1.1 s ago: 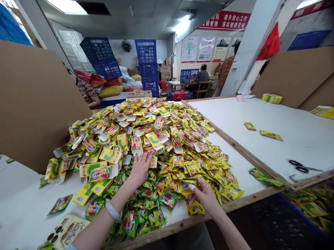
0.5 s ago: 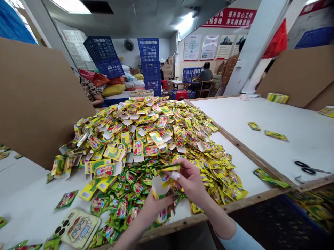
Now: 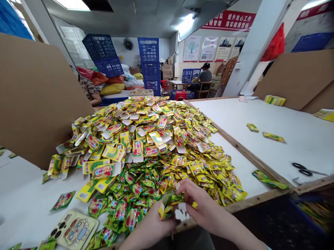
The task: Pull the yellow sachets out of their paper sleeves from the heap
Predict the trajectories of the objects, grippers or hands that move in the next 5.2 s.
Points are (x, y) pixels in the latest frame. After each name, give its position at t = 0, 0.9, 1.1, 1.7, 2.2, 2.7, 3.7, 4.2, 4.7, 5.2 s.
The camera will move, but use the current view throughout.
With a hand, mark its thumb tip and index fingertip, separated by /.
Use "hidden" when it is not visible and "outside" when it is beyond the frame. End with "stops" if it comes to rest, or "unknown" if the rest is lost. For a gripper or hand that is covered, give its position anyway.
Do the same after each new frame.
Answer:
yellow paper sleeve: (168, 209) (266, 134) stops
yellow and green sachet bunch: hidden hidden (180, 180) (164, 182) (197, 185) (204, 183) (186, 200) (187, 208) hidden hidden
yellow paper sleeve: hidden hidden hidden hidden (153, 135) (159, 154) (176, 206) (179, 215) (191, 220) (284, 144)
left hand: (175, 224)/(180, 211) (157, 170)/(155, 173) (147, 173)/(145, 177) (162, 184)/(159, 178) (159, 145)/(162, 139) unknown
right hand: (186, 206)/(175, 204) (183, 185)/(182, 172) (179, 181)/(177, 179) (170, 187)/(174, 178) (194, 187)/(192, 183) (200, 184)/(198, 179) (196, 205)/(187, 200) (198, 215)/(185, 215) (207, 222)/(201, 231) (208, 180)/(207, 174)

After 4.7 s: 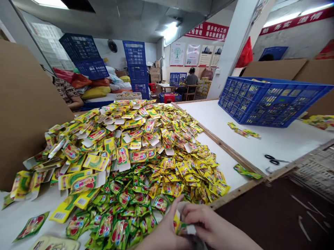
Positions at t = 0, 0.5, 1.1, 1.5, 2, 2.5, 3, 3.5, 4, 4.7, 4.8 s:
yellow paper sleeve: (180, 223) (255, 140) stops
yellow and green sachet bunch: hidden hidden (196, 179) (159, 197) (159, 188) (177, 196) (176, 208) (172, 196) (172, 201) (169, 199) (171, 202)
yellow paper sleeve: hidden hidden hidden hidden hidden hidden hidden (158, 185) (141, 195) (161, 216) (162, 218)
left hand: (192, 248)/(185, 195) (140, 190)/(146, 184) (139, 180)/(138, 178) (153, 182)/(157, 180) (163, 193)/(159, 179) (174, 208)/(176, 179) (143, 158)/(148, 149) (155, 193)/(169, 185) (157, 194)/(156, 184) (177, 227)/(170, 215) (177, 229)/(173, 211)
right hand: (193, 222)/(188, 232) (195, 179)/(194, 174) (198, 177)/(193, 176) (165, 189)/(169, 196) (163, 186)/(165, 193) (177, 201)/(172, 203) (182, 214)/(177, 216) (168, 200)/(167, 192) (173, 203)/(171, 198) (177, 203)/(167, 200) (182, 207)/(167, 206)

